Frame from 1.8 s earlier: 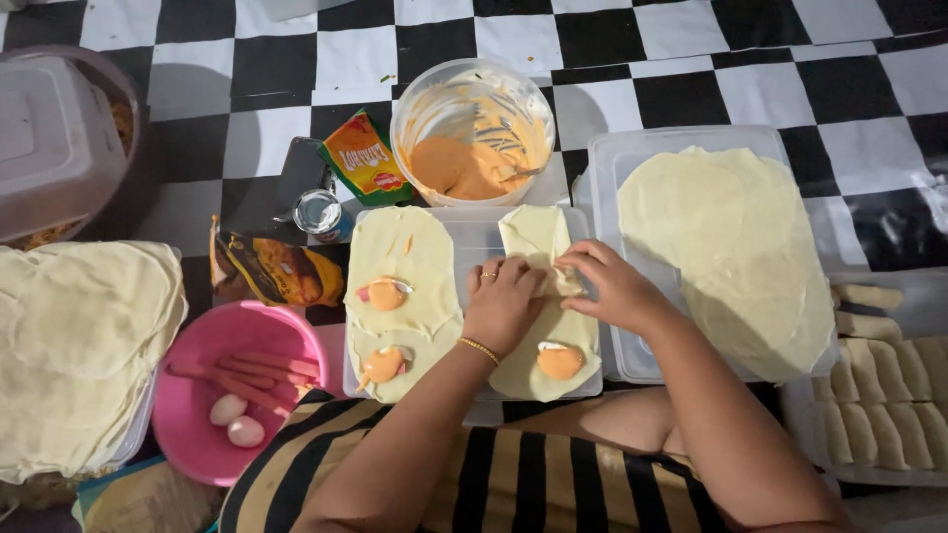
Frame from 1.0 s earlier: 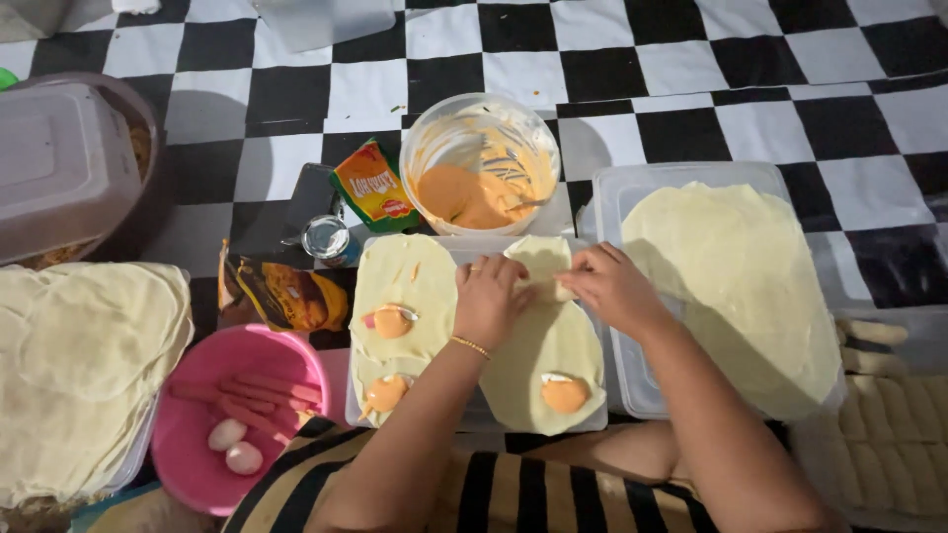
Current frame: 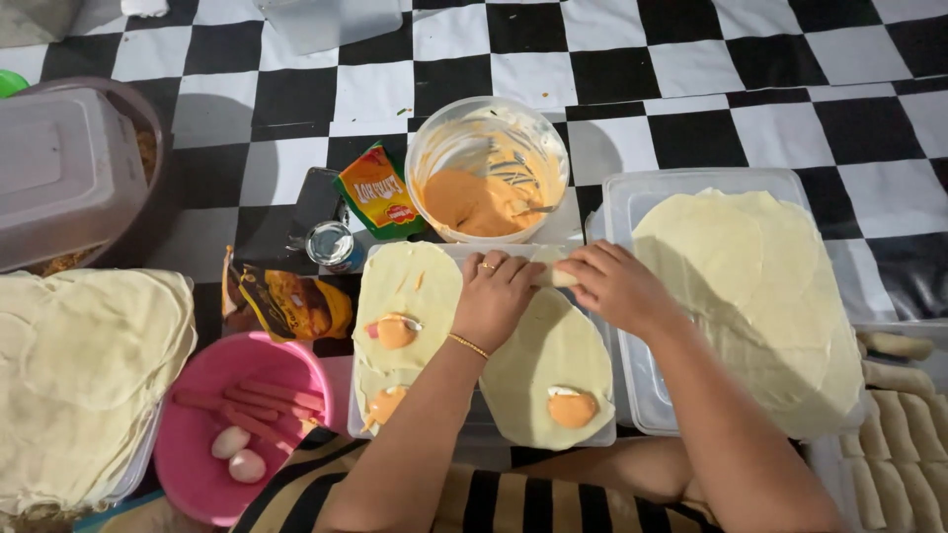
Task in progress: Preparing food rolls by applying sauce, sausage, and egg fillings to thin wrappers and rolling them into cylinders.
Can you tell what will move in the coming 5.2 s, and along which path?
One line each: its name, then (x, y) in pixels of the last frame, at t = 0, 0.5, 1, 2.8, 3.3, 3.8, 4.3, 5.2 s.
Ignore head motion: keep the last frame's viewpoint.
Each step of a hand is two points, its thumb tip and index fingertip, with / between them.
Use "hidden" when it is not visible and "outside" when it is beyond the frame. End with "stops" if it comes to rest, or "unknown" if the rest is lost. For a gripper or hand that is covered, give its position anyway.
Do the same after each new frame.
filled pastry wrapper roll: (548, 275) (543, 264) (551, 250) (939, 384) hidden hidden hidden hidden
left hand: (535, 288)/(534, 271) (518, 271)/(515, 261) (521, 274)/(527, 237) unknown
right hand: (572, 285)/(564, 270) (574, 263)/(570, 254) (572, 257)/(566, 222) outside/(935, 376) (936, 395)/(930, 363) unknown

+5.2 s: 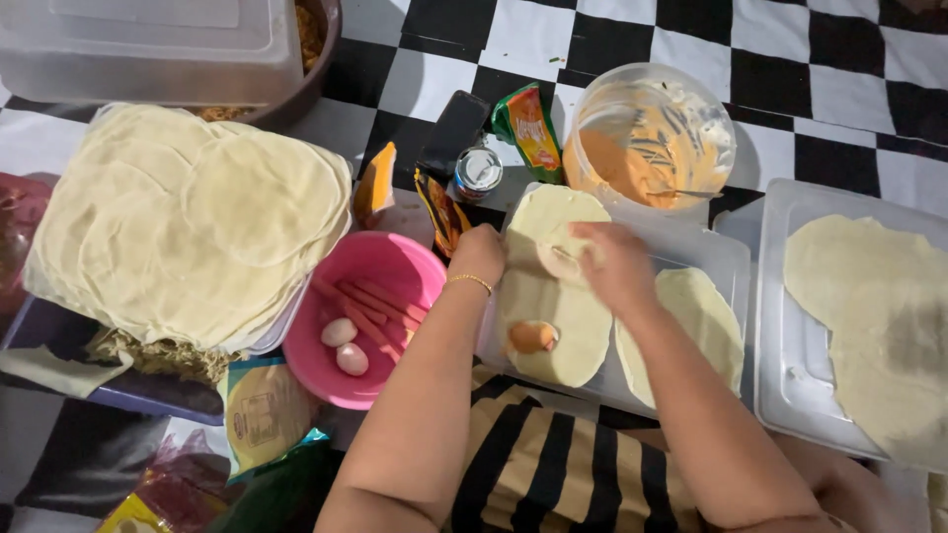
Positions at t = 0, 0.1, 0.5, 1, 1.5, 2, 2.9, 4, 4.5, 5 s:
filled pastry wrapper roll: (557, 237) (561, 239) (559, 241) (567, 242) (569, 241) (572, 242) (558, 238) (559, 239) (561, 228) (565, 214)
left hand: (497, 244)/(495, 249) (498, 243)/(494, 249) (502, 246)/(497, 248) (528, 252)/(535, 239) (554, 282)/(561, 257) (570, 288)/(563, 261) (543, 270)/(536, 250) (532, 266)/(534, 250) (544, 230)/(536, 217) (545, 212)/(553, 195)
right hand: (580, 257)/(573, 243) (607, 257)/(612, 257) (611, 270)/(615, 276) (606, 262)/(614, 253) (606, 257)/(608, 250) (606, 282)/(609, 277) (566, 283)/(567, 262) (557, 278)/(563, 256) (577, 244)/(578, 230) (595, 223)/(584, 205)

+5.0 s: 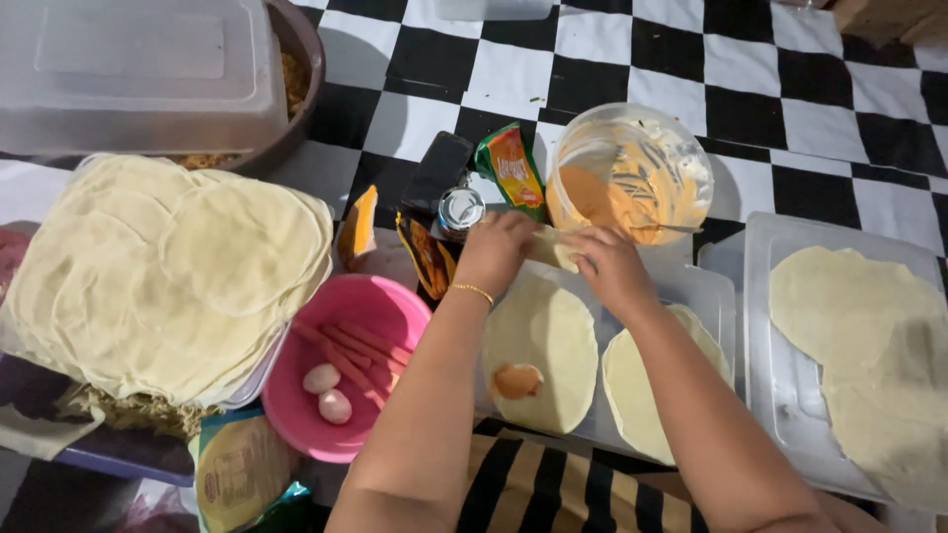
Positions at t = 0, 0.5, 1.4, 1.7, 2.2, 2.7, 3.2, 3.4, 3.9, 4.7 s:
filled pastry wrapper roll: (548, 249) (553, 250) (548, 265) (550, 263) (550, 266) (555, 254) (569, 246) (578, 286) (598, 297) outside
left hand: (528, 247)/(536, 230) (533, 261)/(536, 244) (521, 280)/(529, 261) (519, 281)/(528, 259) (522, 280)/(530, 259) (532, 246)/(533, 239) (549, 268)/(558, 236) (560, 248)/(607, 261) (546, 276)/(620, 262) (450, 224)/(472, 220)
right hand: (578, 258)/(566, 240) (572, 270)/(561, 248) (573, 212)/(561, 206) (557, 204)/(540, 202) (560, 237)/(554, 230) (579, 257)/(570, 245) (581, 245)/(590, 217) (591, 256)/(594, 229) (586, 339)/(623, 271) outside

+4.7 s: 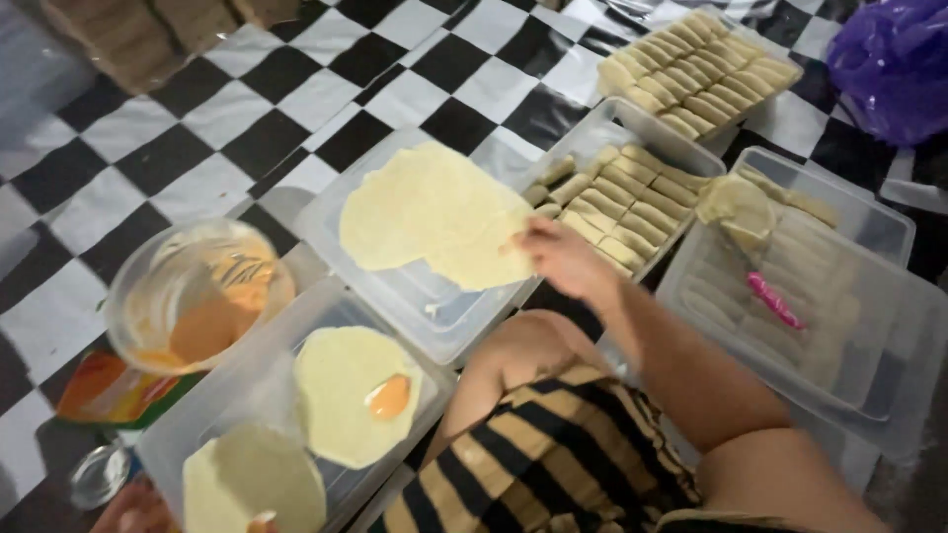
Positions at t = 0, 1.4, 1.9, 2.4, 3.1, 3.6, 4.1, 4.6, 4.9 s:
filled pastry wrapper roll: (536, 237) (545, 173) hidden hidden hidden hidden hidden hidden hidden
filled pastry wrapper roll: (252, 481) (252, 481) (252, 481) (252, 496) (244, 485) (236, 483) (255, 478) (227, 495) (232, 492)
left hand: (108, 479)/(124, 453) (288, 367)/(328, 377) outside outside outside outside outside outside outside/(229, 525)
right hand: (510, 241)/(510, 232) (551, 176)/(543, 164) (353, 355)/(337, 338) outside (261, 511)/(252, 506) outside (330, 495)/(320, 479) outside/(247, 532) outside/(236, 514)

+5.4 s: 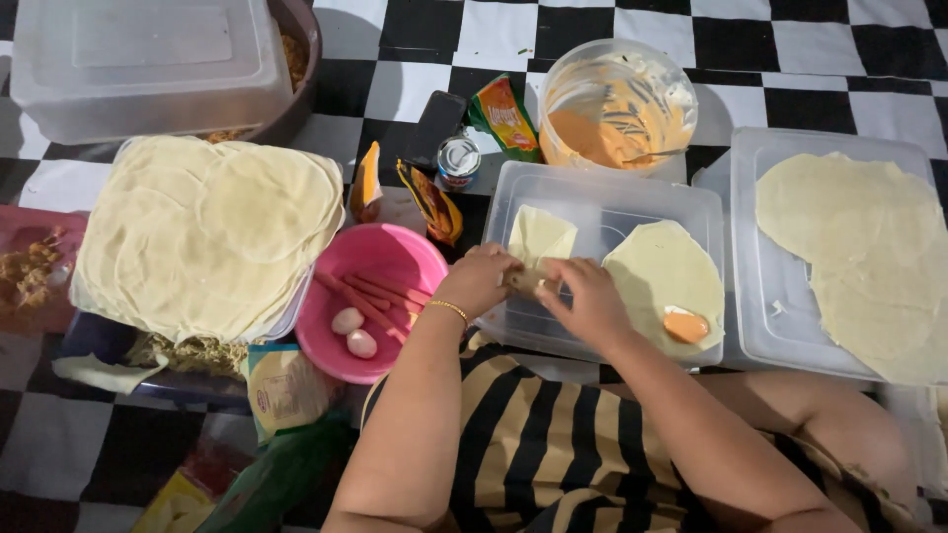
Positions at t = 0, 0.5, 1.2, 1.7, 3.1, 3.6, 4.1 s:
filled pastry wrapper roll: (538, 255) (536, 256) (538, 251) (541, 243) (560, 213) (563, 228) (562, 219)
left hand: (513, 288)/(520, 267) (514, 287)/(516, 270) (521, 267)/(517, 262) (522, 260)/(525, 248) (537, 221)/(543, 198) (527, 178)/(586, 194) (484, 182)/(575, 189)
right hand: (543, 289)/(545, 267) (536, 302)/(541, 278) (547, 281)/(549, 269) (559, 275)/(555, 250) (572, 231)/(574, 205) (570, 204)/(570, 172) (555, 276)/(578, 191)

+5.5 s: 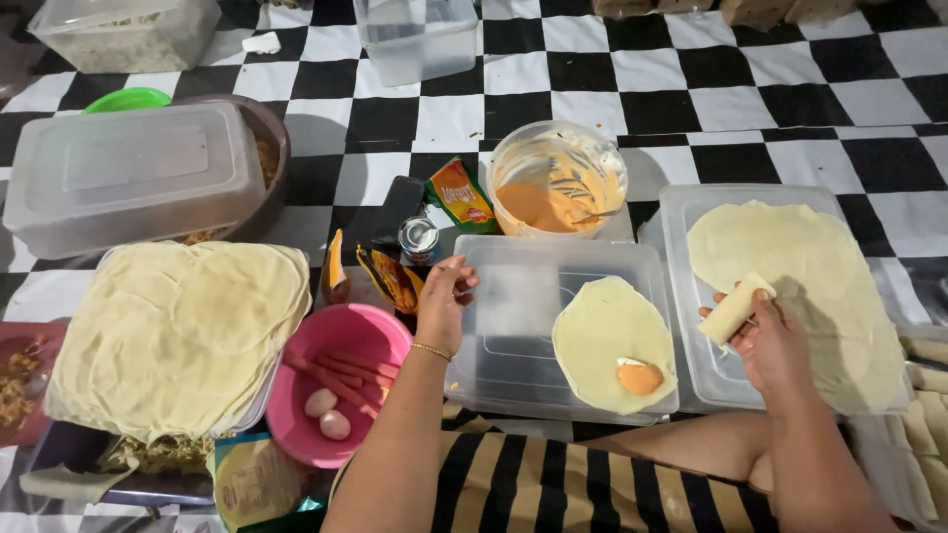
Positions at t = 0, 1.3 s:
left hand: (455, 262)/(461, 260) (473, 278)/(471, 274)
right hand: (757, 294)/(742, 287) (734, 293)/(719, 289)

